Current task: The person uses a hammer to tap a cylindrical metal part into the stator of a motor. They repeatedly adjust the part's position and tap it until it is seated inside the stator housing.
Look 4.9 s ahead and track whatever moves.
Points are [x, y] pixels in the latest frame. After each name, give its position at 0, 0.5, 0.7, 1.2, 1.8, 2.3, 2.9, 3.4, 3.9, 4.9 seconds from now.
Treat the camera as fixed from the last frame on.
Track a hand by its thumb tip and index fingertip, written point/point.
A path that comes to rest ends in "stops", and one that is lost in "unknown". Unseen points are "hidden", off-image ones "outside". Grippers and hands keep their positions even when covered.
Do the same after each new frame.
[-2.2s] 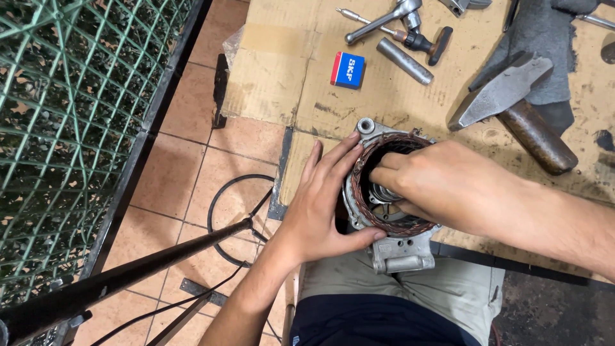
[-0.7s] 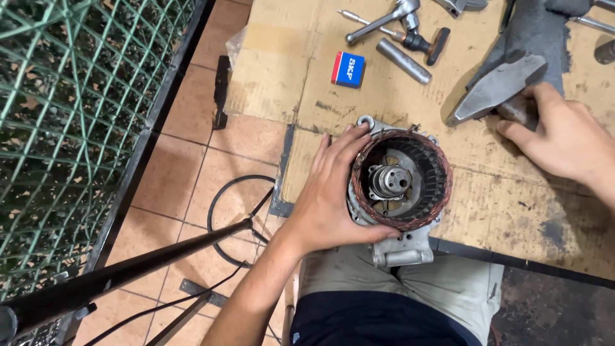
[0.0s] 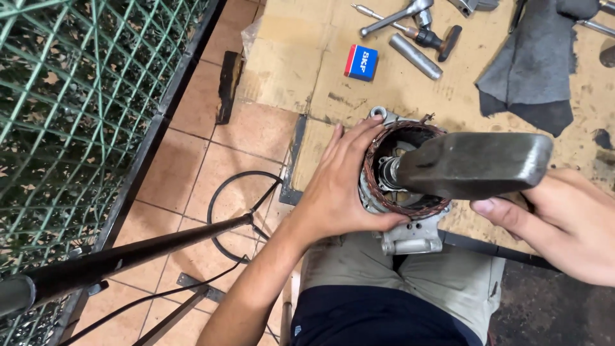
steel hammer with wooden handle: [485, 171] [473, 168] [513, 164] [512, 96] [511, 101] [511, 101] [511, 101] [511, 101] [511, 101] [505, 106]
cylindrical metal part with holes: [393, 172] [393, 172] [393, 172] [393, 172] [397, 174] [400, 180] [403, 179] [403, 178] [405, 176] [433, 158]
stator housing with copper windings: [407, 183] [416, 177] [419, 182] [421, 181] [418, 182] [418, 181] [418, 182] [417, 182] [417, 181] [425, 182]
left hand: [404, 221]/[381, 122] [410, 221]/[390, 123] [408, 220]/[391, 128] stops
right hand: [482, 202]/[486, 195] [480, 211]/[478, 182] [504, 206]/[510, 181] [510, 114]/[540, 95] [405, 206]/[402, 168] [431, 195]/[406, 179] [446, 182]/[413, 181] [444, 185]/[414, 182] [449, 186]/[405, 176] [505, 141]/[539, 105]

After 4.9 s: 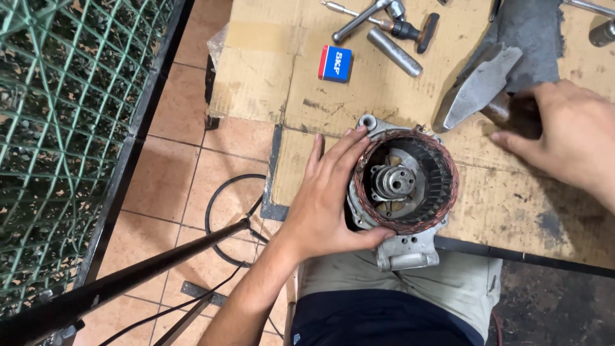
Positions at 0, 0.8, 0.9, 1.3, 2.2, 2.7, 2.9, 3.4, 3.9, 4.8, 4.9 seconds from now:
steel hammer with wooden handle: [490, 98] [537, 172] [501, 187] [572, 89] [530, 91] [510, 90] stops
cylindrical metal part with holes: [399, 181] [399, 181] [399, 181] [399, 181] [399, 181] [399, 181] [411, 161] [440, 163] [495, 142] [487, 145] [486, 145]
worn steel ring bearing: [383, 184] [383, 184] [383, 184] [383, 184] [383, 184] [383, 184] [383, 184] [383, 184] [383, 184] [415, 189] [444, 167]
stator housing with copper windings: [404, 192] [398, 192] [398, 193] [401, 193] [423, 190] stops
left hand: [391, 233]/[366, 138] [396, 241]/[370, 136] [396, 240]/[370, 136] [394, 237]/[370, 138] [412, 243]/[396, 134] [419, 240]/[394, 131] stops
right hand: [491, 136]/[525, 94] [521, 217]/[520, 201] [496, 229]/[491, 202] [486, 213]/[489, 182] [523, 118]/[548, 105] [455, 151]/[463, 133] [399, 173]/[421, 138] [437, 176]/[438, 139] [497, 152]/[497, 120] [430, 194]/[411, 177] [444, 179]/[432, 147]

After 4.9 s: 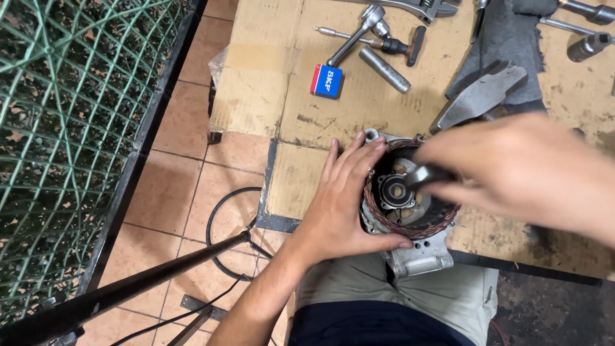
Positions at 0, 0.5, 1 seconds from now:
worn steel ring bearing: [426, 177] [479, 139] [453, 152]
right hand: [431, 190]/[419, 159] [479, 147]/[475, 122] [469, 174]/[436, 145]

